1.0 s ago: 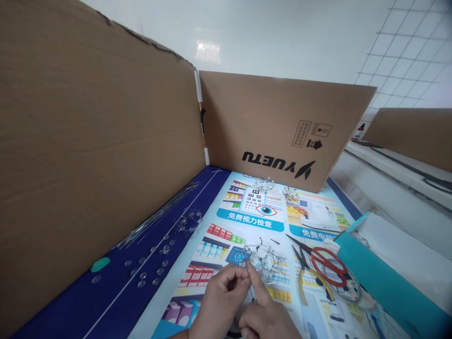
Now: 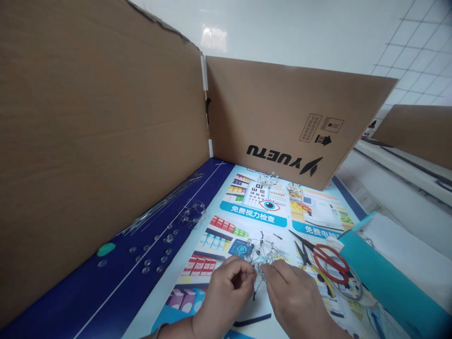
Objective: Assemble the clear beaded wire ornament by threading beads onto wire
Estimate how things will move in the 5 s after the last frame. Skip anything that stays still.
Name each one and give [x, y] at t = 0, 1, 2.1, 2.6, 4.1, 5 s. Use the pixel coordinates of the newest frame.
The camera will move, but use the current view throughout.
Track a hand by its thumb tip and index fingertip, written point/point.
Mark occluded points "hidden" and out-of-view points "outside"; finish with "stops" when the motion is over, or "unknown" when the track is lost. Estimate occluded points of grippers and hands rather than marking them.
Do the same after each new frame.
clear beaded wire ornament: [261, 260] [260, 263] [263, 264] [265, 266] [260, 273] [262, 269]
left hand: [251, 274]/[253, 282] [253, 283]/[266, 288] [254, 273]/[254, 284] [254, 280]/[257, 289] [247, 291]/[260, 298] [247, 283]/[256, 290]
right hand: [272, 276]/[262, 268] [265, 276]/[260, 279] [268, 277]/[264, 286] [266, 285]/[265, 291] [267, 282]/[265, 293] [272, 276]/[262, 278]

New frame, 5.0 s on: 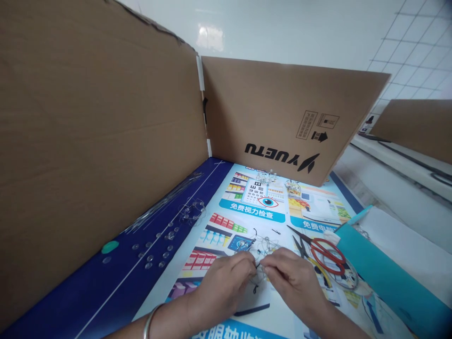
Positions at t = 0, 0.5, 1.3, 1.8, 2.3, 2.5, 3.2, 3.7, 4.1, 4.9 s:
clear beaded wire ornament: [260, 260] [260, 261] [260, 261] [261, 266] [259, 267] [259, 267] [259, 268] [257, 269] stops
left hand: [246, 274]/[254, 280] [249, 279]/[255, 287] [254, 281]/[260, 287] [257, 275]/[253, 279] [259, 275]/[247, 275] [260, 276]/[252, 280] [250, 283]/[254, 292] [251, 279]/[254, 288] [252, 280]/[253, 289] [258, 274]/[247, 273]
right hand: [269, 267]/[259, 268] [267, 268]/[255, 265] [268, 280]/[264, 273] [268, 275]/[276, 271] [261, 278]/[271, 277] [262, 280]/[271, 277] [269, 292]/[263, 302] [267, 280]/[257, 277] [269, 279]/[262, 285] [269, 284]/[260, 284]

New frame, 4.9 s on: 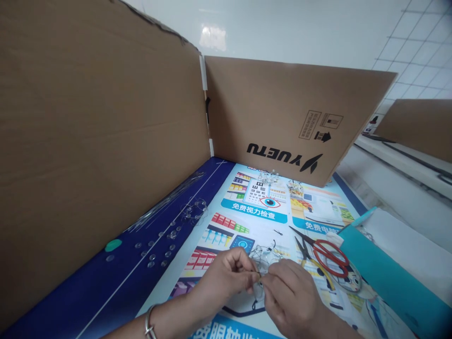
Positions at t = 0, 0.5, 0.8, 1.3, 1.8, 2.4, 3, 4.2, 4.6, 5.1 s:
clear beaded wire ornament: [259, 273] [257, 273] [260, 269] [259, 270] [258, 276] [257, 282] [258, 287] [249, 295] [249, 293] [250, 289]
left hand: [260, 276]/[249, 274] [250, 279]/[246, 282] [251, 279]/[251, 294] [249, 277]/[248, 290] [244, 277]/[254, 283] [248, 277]/[255, 285] [246, 275]/[255, 280] [257, 278]/[254, 289] [254, 274]/[254, 282] [249, 268]/[249, 275]
right hand: [271, 286]/[262, 286] [268, 284]/[255, 265] [271, 282]/[259, 261] [268, 281]/[255, 262] [267, 275]/[253, 264] [266, 280]/[255, 281] [274, 279]/[267, 285] [268, 281]/[263, 288] [267, 279]/[262, 284] [275, 270]/[271, 276]

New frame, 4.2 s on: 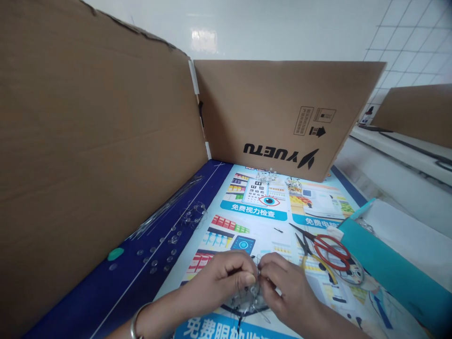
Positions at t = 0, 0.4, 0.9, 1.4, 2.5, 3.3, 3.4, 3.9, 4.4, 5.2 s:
left hand: [255, 276]/[253, 288] [253, 273]/[253, 281] [248, 267]/[248, 274] [251, 279]/[255, 287] [251, 281]/[251, 297] [253, 279]/[253, 291] [254, 277]/[254, 287] [257, 281]/[254, 290] [257, 278]/[254, 284] [255, 268]/[251, 266]
right hand: [268, 278]/[263, 286] [267, 277]/[262, 282] [274, 268]/[270, 274] [262, 291]/[256, 294] [268, 278]/[256, 279] [266, 277]/[260, 280] [265, 278]/[258, 277] [265, 278]/[259, 285] [264, 277]/[259, 283] [262, 273]/[261, 280]

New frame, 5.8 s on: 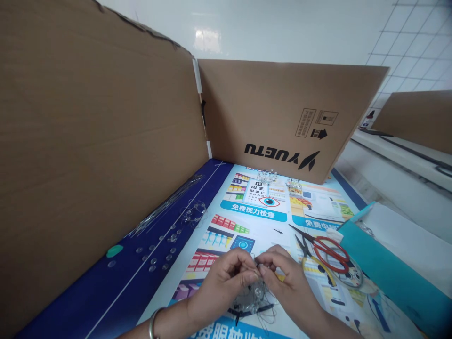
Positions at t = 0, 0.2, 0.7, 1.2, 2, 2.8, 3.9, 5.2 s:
left hand: [257, 273]/[252, 272] [258, 274]/[253, 273] [254, 267]/[249, 268] [253, 259]/[245, 262] [255, 265]/[247, 268] [252, 270]/[250, 277] [254, 305]/[257, 316] [251, 275]/[256, 282]
right hand: [263, 267]/[257, 266] [263, 269]/[260, 276] [268, 271]/[266, 277] [268, 263]/[264, 270] [265, 267]/[263, 275] [260, 274]/[259, 279] [267, 292]/[256, 306] [261, 282]/[258, 284]

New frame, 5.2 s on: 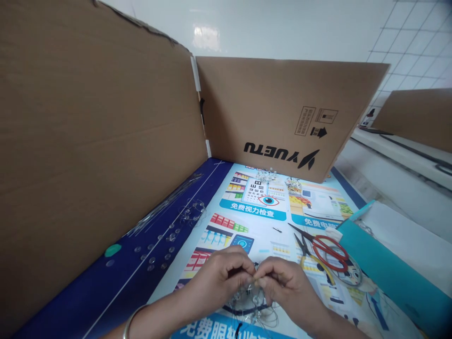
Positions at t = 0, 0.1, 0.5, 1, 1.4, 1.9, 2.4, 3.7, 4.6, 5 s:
left hand: [250, 274]/[254, 281] [250, 273]/[252, 282] [249, 274]/[252, 282] [252, 278]/[250, 285] [247, 284]/[251, 293] [248, 290]/[254, 294] [248, 284]/[256, 278] [247, 273]/[253, 281] [248, 267]/[256, 273] [251, 273]/[256, 279]
right hand: [260, 281]/[256, 283] [259, 280]/[257, 281] [257, 280]/[256, 280] [259, 277]/[258, 279] [259, 280]/[260, 280] [264, 286]/[259, 285] [261, 277]/[259, 277] [266, 280]/[258, 283] [265, 291]/[252, 281] [264, 297]/[251, 285]

